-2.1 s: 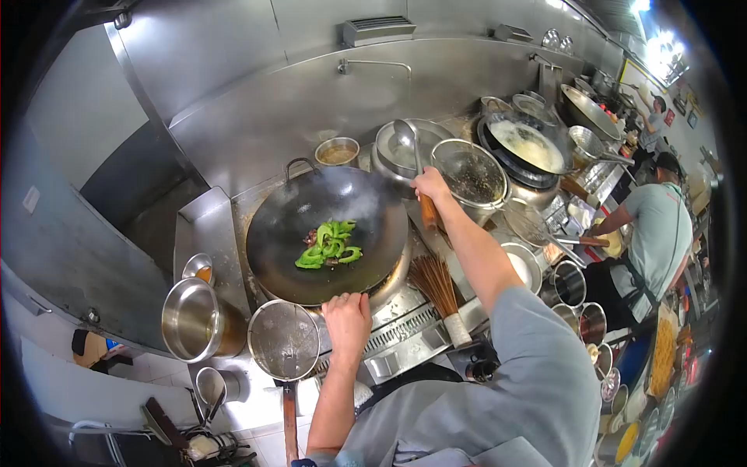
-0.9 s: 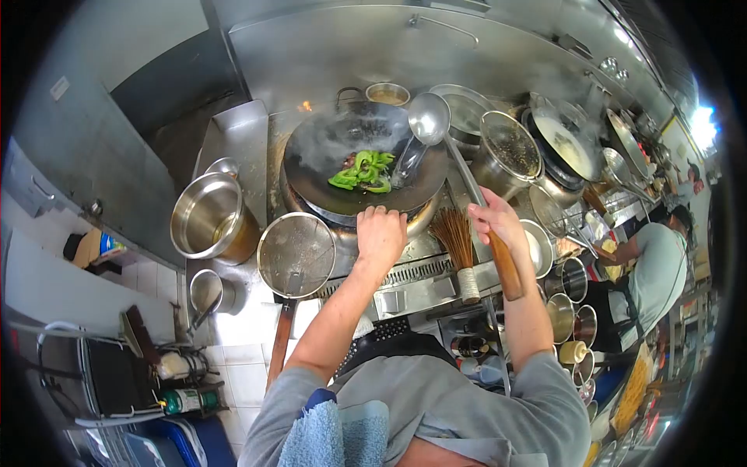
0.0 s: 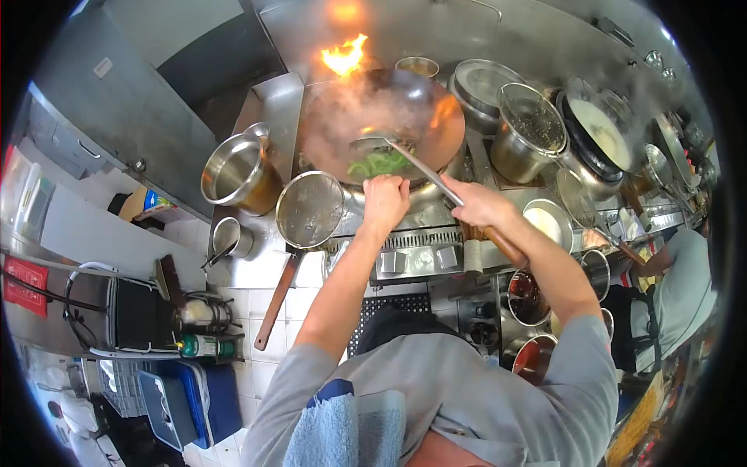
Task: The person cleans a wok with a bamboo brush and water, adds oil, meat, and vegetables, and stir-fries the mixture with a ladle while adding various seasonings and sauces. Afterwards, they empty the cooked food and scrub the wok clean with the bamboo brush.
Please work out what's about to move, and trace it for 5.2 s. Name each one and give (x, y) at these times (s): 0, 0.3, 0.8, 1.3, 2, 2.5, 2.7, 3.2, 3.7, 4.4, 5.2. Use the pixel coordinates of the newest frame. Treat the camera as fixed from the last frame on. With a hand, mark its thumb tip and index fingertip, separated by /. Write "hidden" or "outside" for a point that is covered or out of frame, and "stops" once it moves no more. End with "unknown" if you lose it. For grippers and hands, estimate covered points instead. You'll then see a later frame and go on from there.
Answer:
steel ladle with wooden handle: (438, 184) (432, 153) (420, 157) (437, 140) (430, 146) (452, 188) (446, 171) (478, 103) (484, 102) (468, 119) (620, 366)
left hand: (407, 185)/(401, 192) (405, 192)/(398, 199) (403, 187)/(397, 193) (401, 187)/(394, 194) (399, 192)/(390, 199) (392, 182)/(385, 190) (393, 175)/(386, 182) (395, 168)/(390, 161) (376, 220)/(372, 198) (401, 284)/(414, 269) (525, 294)/(520, 290)
right hand: (454, 207)/(442, 168) (446, 185)/(439, 149) (444, 197)/(435, 159) (440, 169)/(442, 142) (447, 184)/(442, 142) (478, 229)/(472, 185) (455, 229)/(465, 190) (469, 117)/(473, 114) (475, 97)/(479, 101) (473, 156)/(481, 138) (598, 412)/(606, 387)

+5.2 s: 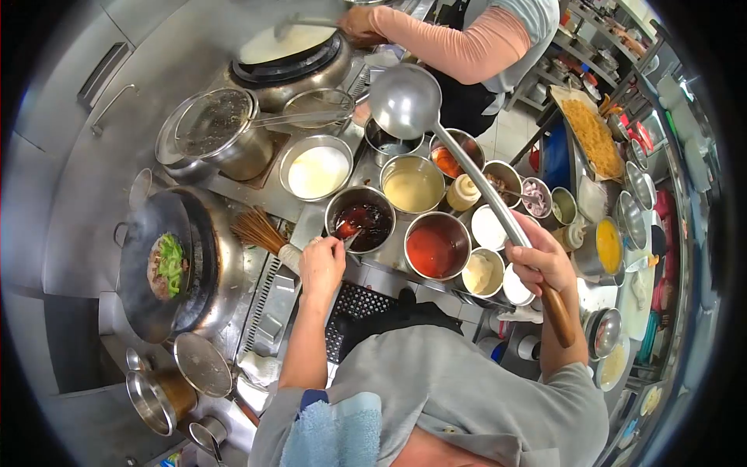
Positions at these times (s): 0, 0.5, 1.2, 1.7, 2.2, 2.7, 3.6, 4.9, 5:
steel ladle with wooden handle: (481, 187) (449, 171) (467, 163) (480, 166) (477, 191) (441, 244) (466, 174) (450, 266) (452, 266)
sauce-coated metal spoon: (349, 239) (353, 240) (345, 232) (339, 232) (355, 227) (341, 240) (346, 246) (324, 219) (325, 218)
left hand: (341, 246)/(336, 247) (355, 242)/(344, 240) (350, 235)/(342, 234) (333, 227)/(329, 232) (356, 236)/(357, 243) (315, 255)/(321, 261) (328, 260)/(336, 266) (313, 253)/(310, 246) (314, 256)/(312, 248)
right hand: (513, 250)/(498, 212) (458, 192)/(454, 174) (485, 179)/(472, 169) (501, 185)/(487, 173) (512, 210)/(495, 200) (486, 269)/(460, 258) (478, 195)/(469, 178) (486, 298)/(466, 275) (489, 299)/(468, 276)

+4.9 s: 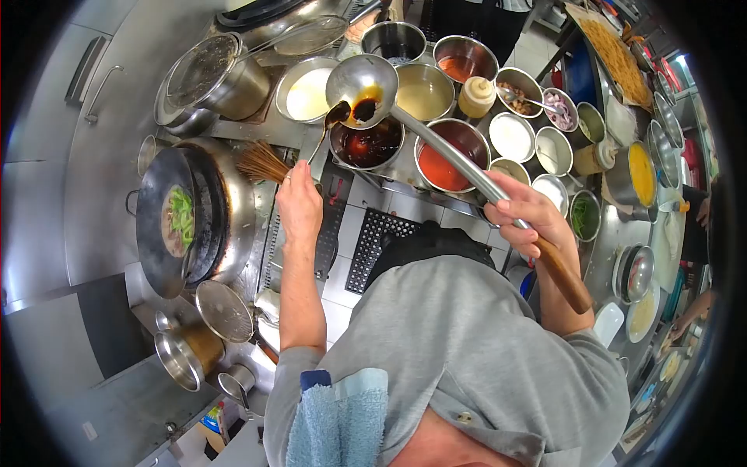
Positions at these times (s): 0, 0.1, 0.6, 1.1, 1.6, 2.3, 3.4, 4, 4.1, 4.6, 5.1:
steel ladle with wooden handle: (458, 163) (461, 163) (481, 158) (214, 185) (178, 236) (174, 222) (167, 245) (312, 315) (348, 317) (399, 326) (422, 316)
sauce-coated metal spoon: (323, 137) (324, 136) (341, 156) hidden hidden hidden (350, 155) stops
small metal seasoning spoon: hidden hidden hidden hidden hidden hidden hidden (559, 168) (561, 164) (565, 159) (572, 160)
left hand: (307, 169)/(304, 162) (308, 171)/(306, 164) (330, 184)/(330, 179) (326, 249)/(316, 236) (182, 287)/(176, 283) (194, 249)/(199, 259) (181, 260)/(179, 257) (315, 343)/(321, 334) (347, 343)/(356, 334) (395, 341)/(401, 340) (414, 361)/(418, 351)
right hand: (506, 202)/(479, 175) (509, 203)/(483, 177) (525, 193)/(497, 169) (254, 179)/(236, 176) (198, 238)/(185, 224) (188, 226)/(184, 220) (171, 264)/(165, 237) (583, 190)/(584, 189) (584, 175)/(579, 174) (578, 163)/(574, 161) (602, 171)/(592, 168)

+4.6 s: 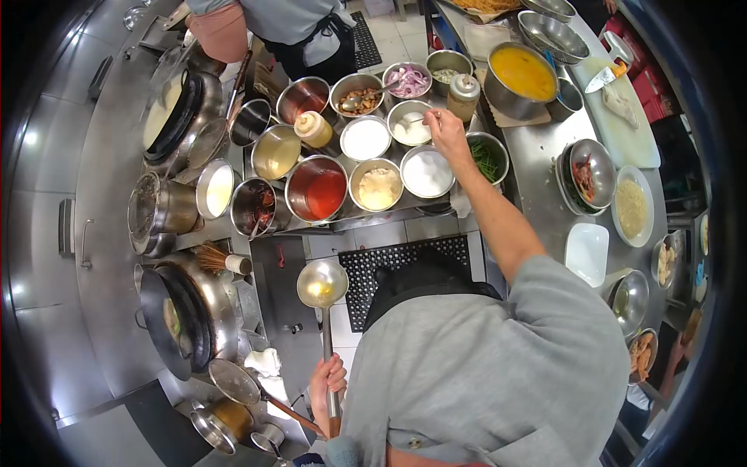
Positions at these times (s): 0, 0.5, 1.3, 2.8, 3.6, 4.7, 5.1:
steel ladle with wooden handle: (328, 344) (312, 329) (330, 308) (332, 317) (330, 336) (344, 346) (339, 340)
small metal seasoning spoon: (417, 120) (420, 116) (413, 121) (378, 134) (381, 181) stops
left hand: (329, 358)/(335, 356) (318, 368)/(324, 360) (331, 350)/(338, 342) (338, 344)/(343, 338) (336, 364)/(340, 358) (351, 360)/(355, 355) (347, 360)/(349, 355)
right hand: (428, 114)/(427, 115) (457, 102)/(448, 107) (436, 108)/(432, 113) (415, 110)/(407, 116) (393, 161)/(393, 166) (398, 155)/(395, 159) (394, 161)/(392, 165)

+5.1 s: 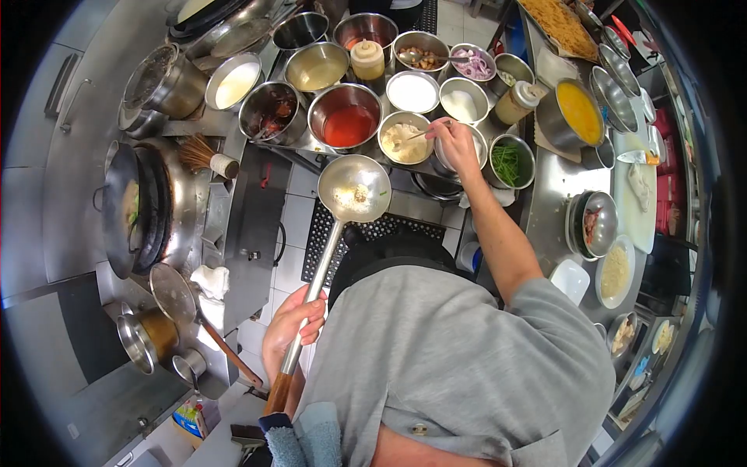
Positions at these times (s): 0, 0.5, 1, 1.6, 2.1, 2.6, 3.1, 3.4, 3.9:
steel ladle with wooden handle: (319, 278) (321, 268) (298, 280) (111, 290) (126, 272) (117, 258) (115, 260) (120, 264) (122, 271)
squeeze bottle with yellowish cap: (368, 62) (368, 62) (368, 62) (379, 48) (198, 71) (105, 167) (105, 169) (104, 162) (104, 163)
left hand: (321, 303)/(324, 298) (321, 297)/(326, 292) (295, 301)/(302, 296) (115, 290)/(115, 284) (120, 255)/(123, 253) (119, 249)/(119, 252) (111, 252)/(113, 256) (116, 258)/(118, 253) (117, 261)/(119, 259)
right hand: (437, 123)/(431, 126) (446, 121)/(438, 126) (430, 109)/(444, 89) (362, 56)/(375, 38) (189, 81)/(191, 45) (107, 179)/(99, 165) (113, 184)/(108, 183) (110, 178)/(102, 178) (108, 180)/(99, 179)

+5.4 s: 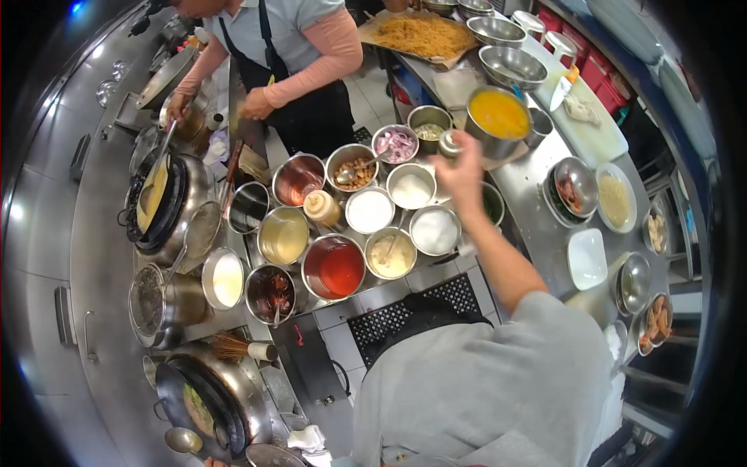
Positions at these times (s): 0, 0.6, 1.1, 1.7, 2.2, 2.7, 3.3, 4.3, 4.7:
steel ladle with wooden handle: (198, 453) outside outside outside (205, 443) (198, 413) (193, 408) (196, 436) (200, 416)
squeeze bottle with white cap: (449, 148) (234, 111) (174, 406) (162, 419) (293, 220) (453, 154) hidden hidden hidden
left hand: (198, 446)/(205, 453) outside outside/(215, 463) (215, 466)/(214, 466) (210, 446)/(214, 449) (193, 403)/(195, 394) (228, 437)/(217, 436) (218, 428)/(225, 431) (214, 423)/(223, 428)
right hand: (426, 165)/(445, 139) (250, 137)/(232, 58) (182, 406)/(164, 411) (173, 424)/(146, 415) (286, 242)/(290, 177) (442, 161)/(464, 132) (206, 402)/(192, 397) (194, 428)/(200, 431) (217, 414)/(206, 408)

